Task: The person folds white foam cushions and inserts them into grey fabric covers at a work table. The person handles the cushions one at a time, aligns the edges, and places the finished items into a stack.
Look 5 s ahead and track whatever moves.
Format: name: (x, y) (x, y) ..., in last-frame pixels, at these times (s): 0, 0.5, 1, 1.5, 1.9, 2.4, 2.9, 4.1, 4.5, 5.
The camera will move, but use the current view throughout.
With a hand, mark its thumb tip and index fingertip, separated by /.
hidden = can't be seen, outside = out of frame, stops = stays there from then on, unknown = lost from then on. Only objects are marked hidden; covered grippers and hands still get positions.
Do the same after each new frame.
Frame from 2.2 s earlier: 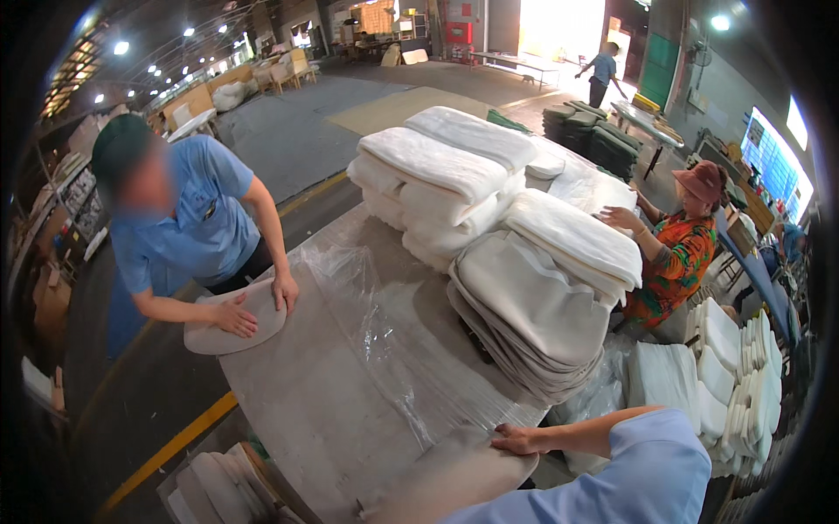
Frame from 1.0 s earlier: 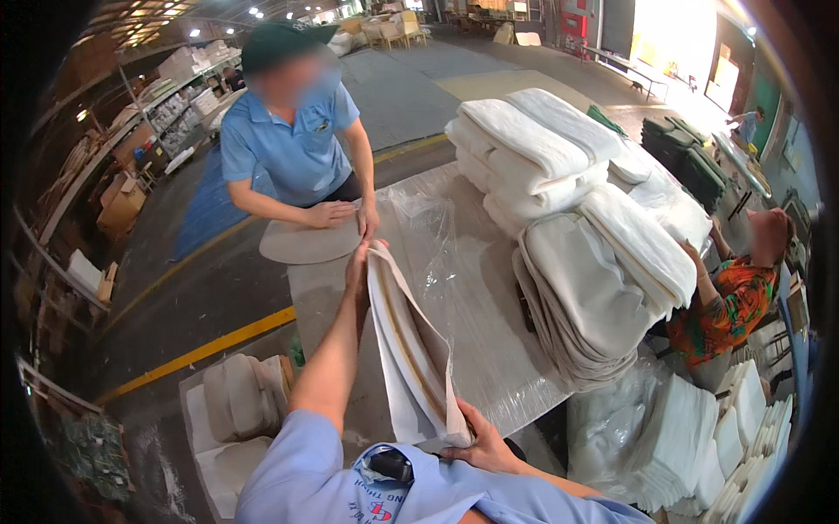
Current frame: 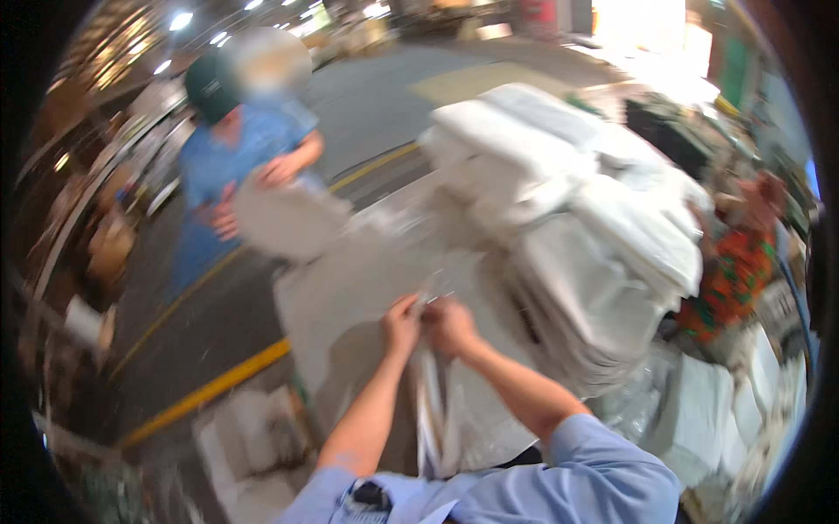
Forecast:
grey covered cushion: (433, 390) (441, 397) (428, 387) (423, 397) (405, 394) (391, 389) (443, 397) (441, 384) (440, 391) (462, 381)
left hand: (420, 308)/(424, 296) (419, 307)/(420, 307) (398, 306)/(401, 307) (392, 398)/(392, 391) (385, 409)/(379, 398) (294, 400)/(303, 383) (377, 304)/(399, 308) (386, 310)/(389, 316) (397, 283)/(412, 291) (446, 373)/(446, 359)
right hand: (439, 327)/(431, 315) (431, 329)/(428, 323) (411, 296)/(407, 297) (394, 292)/(399, 291) (419, 293)/(422, 293) (491, 366)/(487, 369) (485, 470)/(476, 465) (401, 317)/(397, 315) (399, 318)/(396, 320) (473, 303)/(467, 300)

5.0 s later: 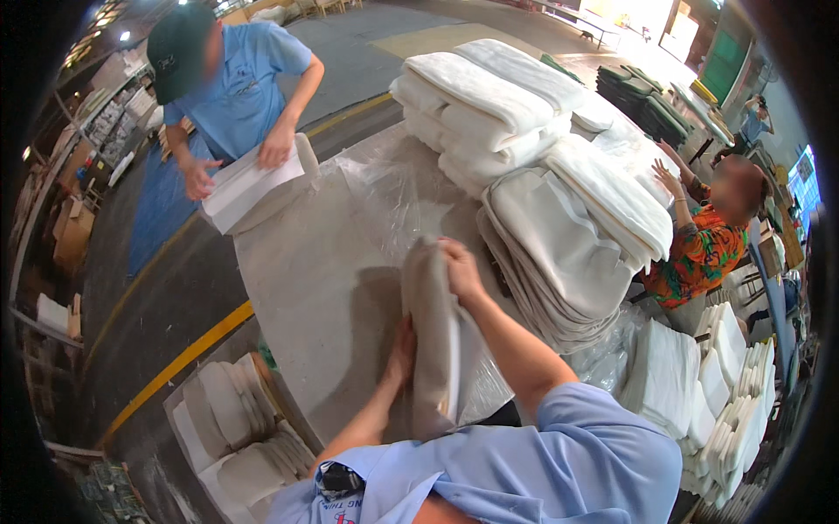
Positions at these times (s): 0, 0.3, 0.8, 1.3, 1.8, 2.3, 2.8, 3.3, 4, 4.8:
grey covered cushion: (433, 334) (456, 369) (418, 403) (440, 417) (393, 426) (382, 414) (373, 472) outside outside outside
left hand: (416, 325)/(414, 310) (384, 390)/(388, 390) (323, 393)/(342, 396) (395, 421)/(393, 401) (416, 367)/(404, 365) (410, 354)/(402, 352) (338, 421)/(360, 409) (428, 477)/(371, 459) outside outside
right hand: (444, 251)/(438, 247) (515, 270)/(509, 275) (502, 308)/(489, 322) (489, 342)/(492, 339) (466, 319)/(470, 317) (475, 309)/(472, 304) (517, 354)/(507, 323) (472, 420)/(445, 381) (389, 523)/(379, 507) (290, 521)/(289, 511)

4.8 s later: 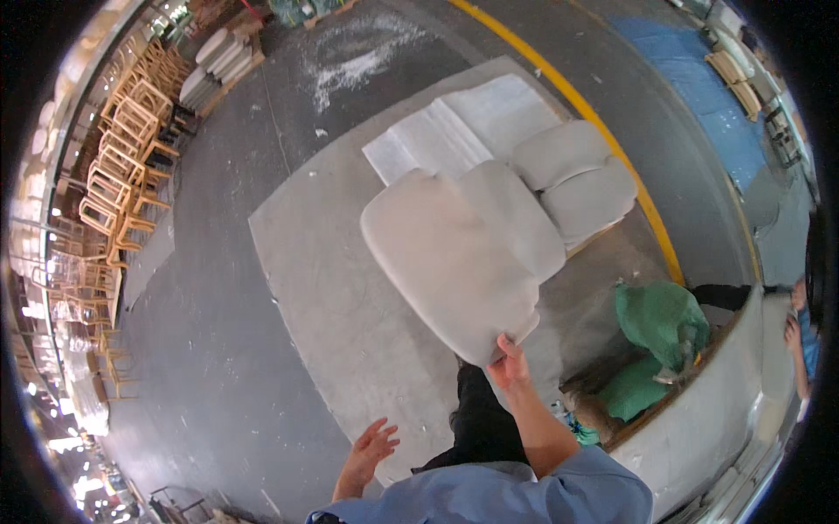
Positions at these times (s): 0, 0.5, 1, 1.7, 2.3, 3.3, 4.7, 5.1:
grey covered cushion: (448, 262) (453, 241) (463, 240) (485, 252) stops
left hand: (382, 430)/(383, 418) (383, 439)/(379, 433) (354, 424)/(352, 418) (327, 364)/(330, 351) unknown
right hand: (499, 334)/(497, 315) (476, 301)/(486, 298) (489, 292)/(498, 296) (462, 443)/(479, 445) (474, 498)/(482, 496) outside outside outside

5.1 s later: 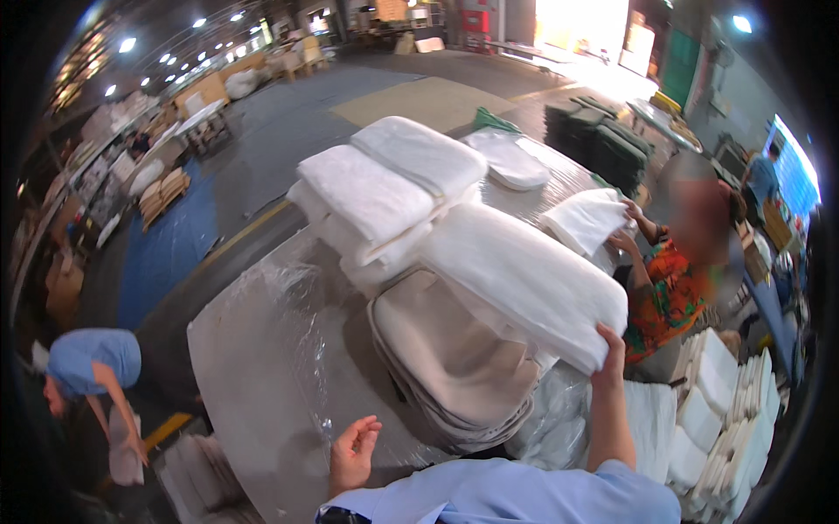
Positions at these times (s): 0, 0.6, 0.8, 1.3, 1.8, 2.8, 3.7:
white foam cushion: (522, 279) (353, 442) (336, 457) (335, 471) (328, 467) (264, 468) (286, 469)
left hand: (372, 432)/(372, 420) (252, 460)/(264, 453) (254, 482)/(269, 479) (256, 492)/(271, 496) (251, 482)/(258, 489) (253, 489)/(232, 448) (244, 460)/(256, 460)
right hand: (599, 325)/(591, 315) (453, 437)/(443, 420) (403, 449)/(394, 431) (407, 437)/(406, 439) (394, 453)/(395, 460) (273, 479)/(267, 464) (272, 453)/(288, 455)

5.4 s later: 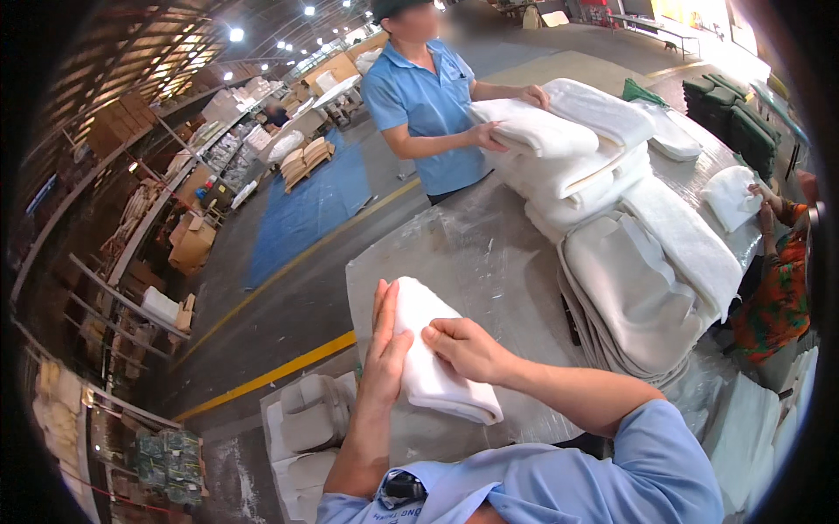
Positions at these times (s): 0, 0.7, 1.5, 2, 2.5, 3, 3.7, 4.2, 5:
white foam cushion: (439, 356) (425, 371) (421, 386) (415, 388) (408, 390) (414, 390) (412, 387) (413, 389) (409, 413)
left hand: (405, 335)/(392, 284) (371, 330)/(368, 297) (364, 352)/(375, 321) (349, 363)/(362, 337) (343, 365)/(356, 340) (344, 361)/(355, 333) (346, 358)/(355, 331) (339, 364)/(348, 337) (323, 411)/(327, 381)
right hand: (423, 328)/(429, 352) (402, 347)/(417, 359) (384, 352)/(397, 350) (413, 378)/(426, 379) (389, 394)/(404, 391) (381, 382)/(391, 377) (392, 352)/(401, 352) (432, 365)/(443, 369) (510, 391)/(507, 392)

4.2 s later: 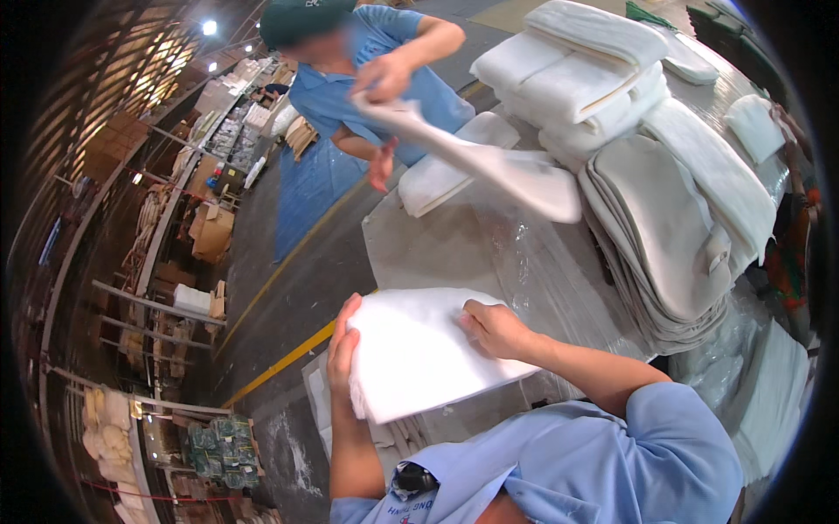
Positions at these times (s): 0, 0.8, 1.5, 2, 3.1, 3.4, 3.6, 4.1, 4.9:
white foam cushion: (435, 351) (434, 377) (436, 385) (497, 319) (490, 322) (488, 324) (492, 323) (489, 325) (486, 327)
left hand: (353, 335)/(361, 304) (343, 387)/(345, 354) (341, 427)/(355, 397) (470, 413)/(456, 367) (490, 241)/(495, 231) stops
right hand: (454, 323)/(467, 325) (542, 339)/(540, 341) (513, 366)/(517, 378) (537, 282)/(533, 286) (499, 248)/(500, 250) (512, 274)/(511, 276) (497, 263)/(498, 262) (502, 243)/(502, 239) (499, 257)/(500, 255)

